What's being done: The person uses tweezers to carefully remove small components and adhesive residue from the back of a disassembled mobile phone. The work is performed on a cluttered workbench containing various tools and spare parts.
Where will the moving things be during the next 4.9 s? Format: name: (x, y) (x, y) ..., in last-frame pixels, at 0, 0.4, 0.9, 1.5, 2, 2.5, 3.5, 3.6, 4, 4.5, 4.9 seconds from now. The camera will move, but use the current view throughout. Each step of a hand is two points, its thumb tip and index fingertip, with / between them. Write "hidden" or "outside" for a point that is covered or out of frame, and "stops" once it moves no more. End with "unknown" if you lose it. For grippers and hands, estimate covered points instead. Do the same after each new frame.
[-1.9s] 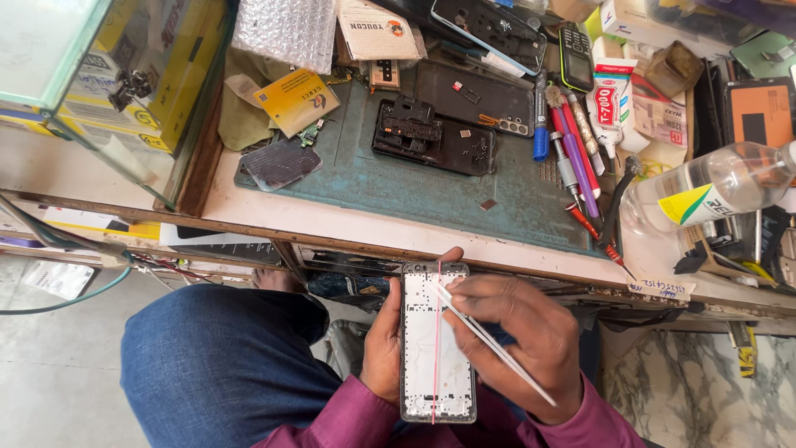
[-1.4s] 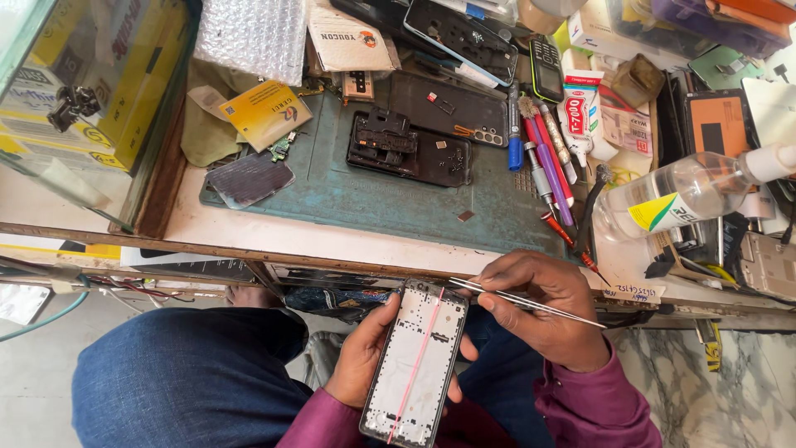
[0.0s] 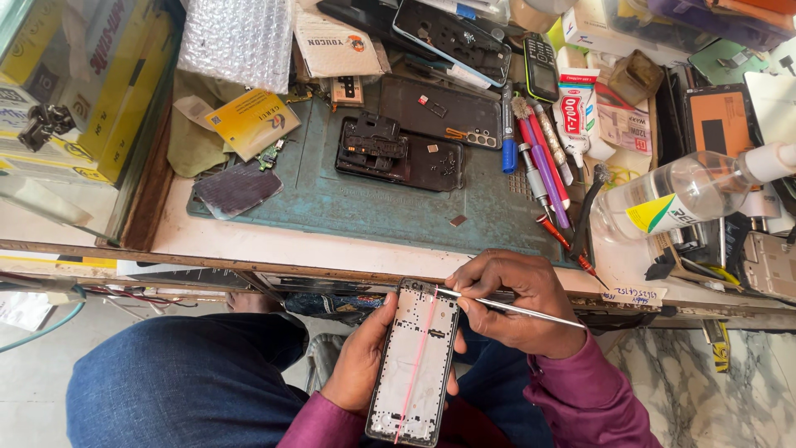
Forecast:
metal tweezers: (511, 309) (503, 309) (497, 311) (503, 311) (492, 311) (501, 311) (499, 311) (499, 310) (492, 308) (506, 310) (496, 313)
right hand: (459, 303)/(479, 301) (458, 307)/(471, 300) (454, 309)/(465, 301) (456, 308)/(471, 300) (445, 306)/(462, 302) (453, 307)/(464, 296) (451, 306)/(461, 298) (451, 304)/(460, 298) (444, 304)/(453, 296) (455, 303)/(468, 300) (447, 304)/(463, 301)

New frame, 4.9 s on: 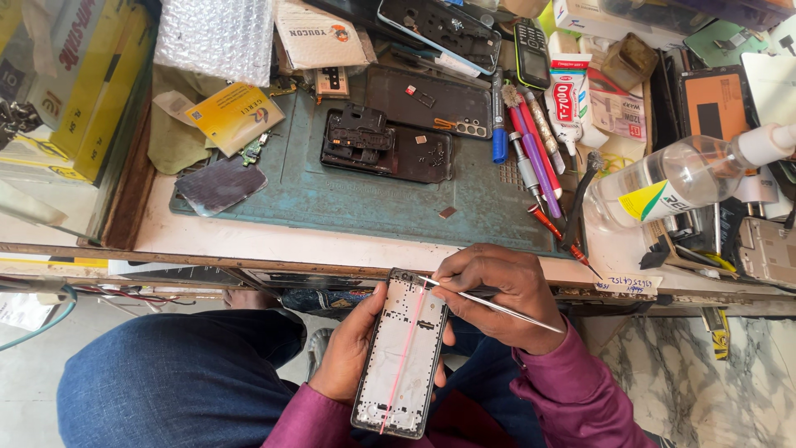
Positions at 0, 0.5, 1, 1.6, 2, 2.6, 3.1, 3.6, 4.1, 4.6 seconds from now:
disassembled phone frame with pink rubber band: (400, 353) (388, 361) (378, 361) (377, 363) (383, 361) (404, 356) (406, 353) (401, 350) stops
metal tweezers: (490, 305) (507, 287) (505, 299) (502, 306) (524, 283) (483, 283) (487, 286) (485, 286) (476, 291) (477, 289)
left hand: (376, 285)/(438, 298) (359, 290)/(429, 301) (349, 285)/(423, 274) (347, 290)/(422, 282) (353, 285)/(431, 290) (383, 286)/(444, 297) (387, 285)/(447, 302) (384, 283)/(441, 301) (380, 285)/(437, 305) (382, 283)/(437, 298)
right hand: (440, 297)/(456, 293) (459, 281)/(463, 271) (458, 294)/(459, 285) (456, 295)/(454, 282) (569, 280)/(473, 266) (445, 290)/(442, 275) (446, 291)/(453, 281) (443, 286)/(449, 279) (432, 290)/(443, 284) (435, 290)/(442, 281)

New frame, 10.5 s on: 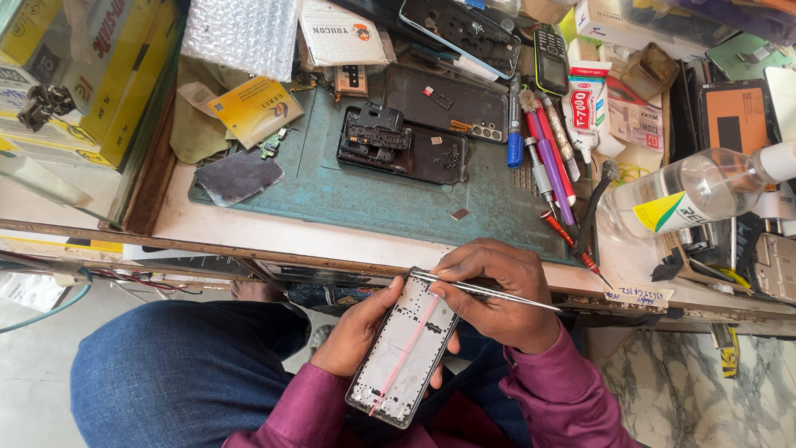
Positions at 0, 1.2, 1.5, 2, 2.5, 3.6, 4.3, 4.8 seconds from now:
disassembled phone frame with pink rubber band: (403, 347) (402, 347) (403, 347) (383, 359) (373, 353) (394, 359) (397, 350) (397, 350)
metal tweezers: (485, 291) (493, 280) (515, 273) (513, 292) (523, 288) (539, 268) (506, 284) (519, 287)
left hand: (393, 279)/(448, 300) (390, 276)/(445, 305) (389, 278)/(447, 298) (366, 282)/(435, 303) (350, 279)/(428, 283) (370, 280)/(441, 269) (372, 280)/(439, 289) (370, 276)/(438, 270)
right hand: (436, 290)/(447, 278) (459, 290)/(467, 283) (482, 281)/(489, 272) (468, 291)/(471, 283) (477, 290)/(481, 279) (501, 273)/(500, 260) (466, 288)/(467, 270) (477, 283)/(476, 275)

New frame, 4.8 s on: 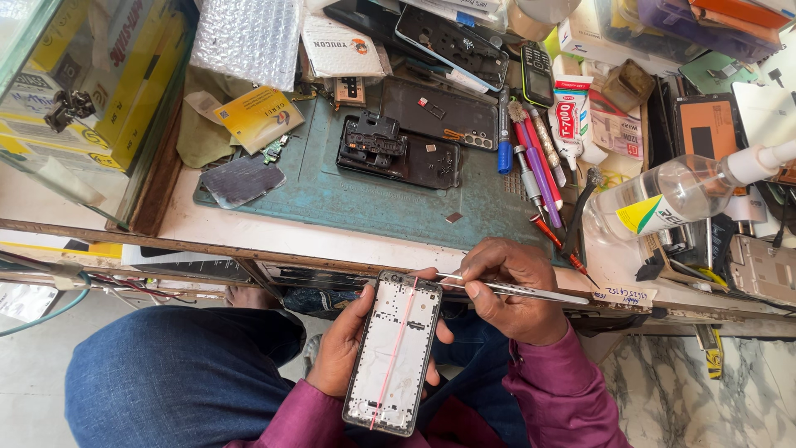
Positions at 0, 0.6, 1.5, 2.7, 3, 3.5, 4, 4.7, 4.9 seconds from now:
left hand: (366, 280)/(432, 274) (370, 296)/(432, 282) (366, 294)/(433, 290) (354, 284)/(426, 271) (359, 285)/(430, 279) (359, 287)/(431, 295) (358, 284)/(432, 296) (361, 283)/(434, 299) (360, 284)/(431, 293)
right hand: (470, 286)/(469, 278) (465, 288)/(465, 276) (465, 289)/(468, 281) (458, 287)/(461, 275) (457, 290)/(458, 279) (454, 289)/(460, 285) (446, 294)/(456, 288) (446, 294)/(454, 284) (451, 290)/(456, 282)

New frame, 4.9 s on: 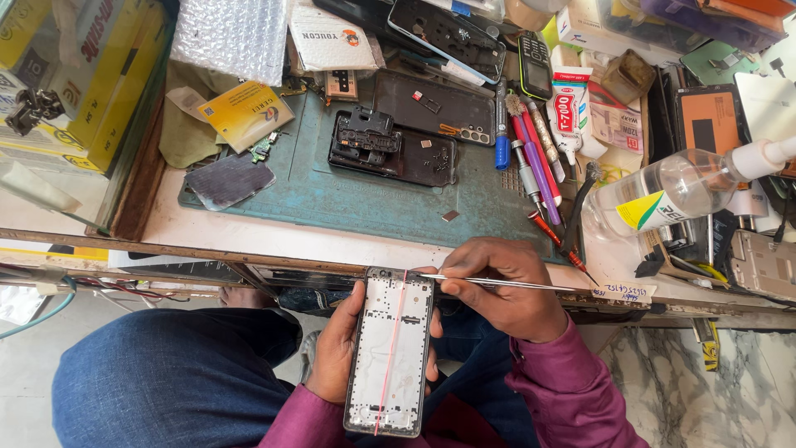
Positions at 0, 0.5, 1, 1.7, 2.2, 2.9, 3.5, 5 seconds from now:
metal tweezers: (499, 283) (504, 284) (498, 285) (496, 289) (486, 296) (517, 283) (506, 290) (510, 280)
left hand: (356, 283)/(428, 291) (358, 283)/(428, 290) (357, 282)/(429, 293) (358, 283)/(431, 302) (354, 285)/(426, 301) (358, 285)/(429, 285) (349, 288)/(424, 293) (336, 287)/(404, 261)
right hand: (448, 289)/(453, 280) (451, 286)/(457, 280) (445, 289)/(455, 286) (442, 287)/(455, 283) (430, 291)/(442, 285) (464, 284)/(468, 276) (458, 287)/(459, 274) (468, 268)/(457, 252)

